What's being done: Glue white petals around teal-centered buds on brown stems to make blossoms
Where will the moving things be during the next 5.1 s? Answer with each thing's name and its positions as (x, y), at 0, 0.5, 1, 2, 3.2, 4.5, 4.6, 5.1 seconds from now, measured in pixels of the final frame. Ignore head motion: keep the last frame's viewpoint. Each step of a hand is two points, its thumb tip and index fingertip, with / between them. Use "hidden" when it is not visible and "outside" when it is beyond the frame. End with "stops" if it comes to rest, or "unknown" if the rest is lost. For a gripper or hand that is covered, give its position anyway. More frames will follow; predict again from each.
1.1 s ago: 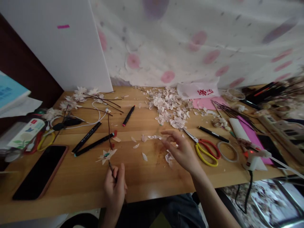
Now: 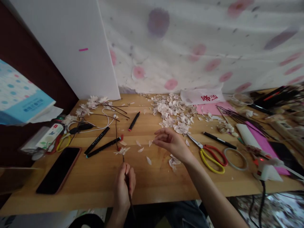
white blossom with teal center on brown stem: (123, 153) (161, 163) (173, 169) (172, 169) (174, 170) (163, 165) stops
small white petal: (151, 143) (189, 181) (195, 185) (190, 178) (177, 172) hidden hidden hidden
left hand: (127, 159)/(128, 176) (163, 184)/(169, 209) (179, 195)/(177, 213) (179, 193)/(179, 212) (174, 191)/(187, 216) (164, 190)/(167, 227) (163, 189)/(166, 227) (161, 190)/(176, 223)
right hand: (153, 141)/(155, 135) (189, 182)/(193, 184) (195, 183)/(203, 192) (191, 175)/(195, 182) (182, 171)/(190, 176) (191, 217)/(168, 178) (190, 213)/(169, 177) (194, 216)/(171, 182)

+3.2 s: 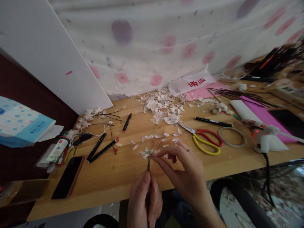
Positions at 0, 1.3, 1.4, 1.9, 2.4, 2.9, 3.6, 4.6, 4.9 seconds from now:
white blossom with teal center on brown stem: (148, 155) (143, 154) (143, 154) (142, 155) (143, 155) (143, 155) (137, 153) (141, 139) (150, 146)
left hand: (147, 173)/(159, 192) (142, 175)/(149, 207) (142, 174)/(148, 207) (140, 175)/(153, 201) (141, 174)/(156, 195) (140, 174)/(153, 195) (137, 170)/(146, 190) (142, 156)/(150, 173) (146, 159)/(155, 184)
right hand: (156, 155)/(160, 157) (146, 187)/(139, 162) (146, 184)/(140, 161) (150, 185)/(142, 164) (149, 183)/(140, 161) (150, 173)/(141, 155) (167, 150)/(163, 162) (155, 157)/(156, 167) (152, 154)/(150, 159)

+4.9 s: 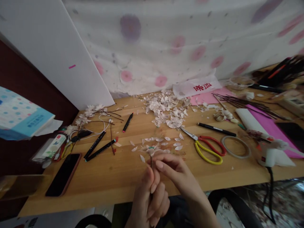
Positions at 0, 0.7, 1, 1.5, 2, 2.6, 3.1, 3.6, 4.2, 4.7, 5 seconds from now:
white blossom with teal center on brown stem: (152, 152) (164, 159) (160, 164) (158, 166) (156, 167) (157, 167) (157, 164) (155, 163) (156, 164) (157, 163) (159, 161)
left hand: (147, 166)/(155, 194) (143, 168)/(140, 167) (146, 168)/(150, 173) (146, 171)/(150, 176) (144, 171)/(149, 176) (147, 171)/(151, 178) (148, 167)/(140, 163) (152, 166)/(144, 162) (153, 165)/(148, 163) (156, 164)/(150, 161) (157, 164)/(150, 158)
right hand: (154, 162)/(151, 166) (168, 166)/(166, 186) (164, 173)/(161, 194) (163, 175)/(160, 194) (162, 177)/(158, 196) (160, 178)/(160, 197) (163, 172)/(158, 191) (161, 173)/(157, 192) (161, 174)/(160, 193) (163, 171)/(163, 191) (164, 168)/(163, 188)

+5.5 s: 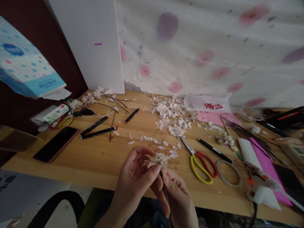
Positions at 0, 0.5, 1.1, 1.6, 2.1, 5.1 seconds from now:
white blossom with teal center on brown stem: (160, 161) (163, 169) (166, 157) (166, 157) (165, 161) (212, 209)
left hand: (159, 161)/(153, 155) (161, 175)/(154, 160) (143, 166)/(141, 162) (135, 170)/(140, 174) (145, 167)/(152, 177) (166, 191)/(148, 159)
right hand: (163, 172)/(155, 191) (166, 181)/(155, 199) (168, 170)/(157, 182) (166, 169)/(156, 178) (160, 169)/(162, 175) (158, 206)/(171, 208)

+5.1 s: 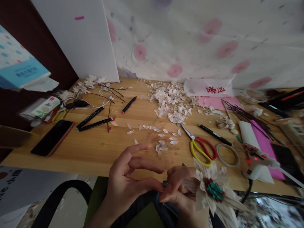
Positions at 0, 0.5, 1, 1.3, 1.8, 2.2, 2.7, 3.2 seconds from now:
white blossom with teal center on brown stem: (214, 191) (220, 195) (211, 202) (208, 205) (197, 154) (178, 139) (163, 148) (164, 150)
left hand: (167, 178)/(147, 147) (169, 177)/(152, 150) (169, 186)/(150, 152) (165, 181)/(153, 155) (154, 168)/(143, 149) (144, 163)/(144, 161) (155, 197)/(169, 156) (150, 193)/(168, 158)
right hand: (160, 191)/(173, 192) (156, 191)/(163, 193) unknown

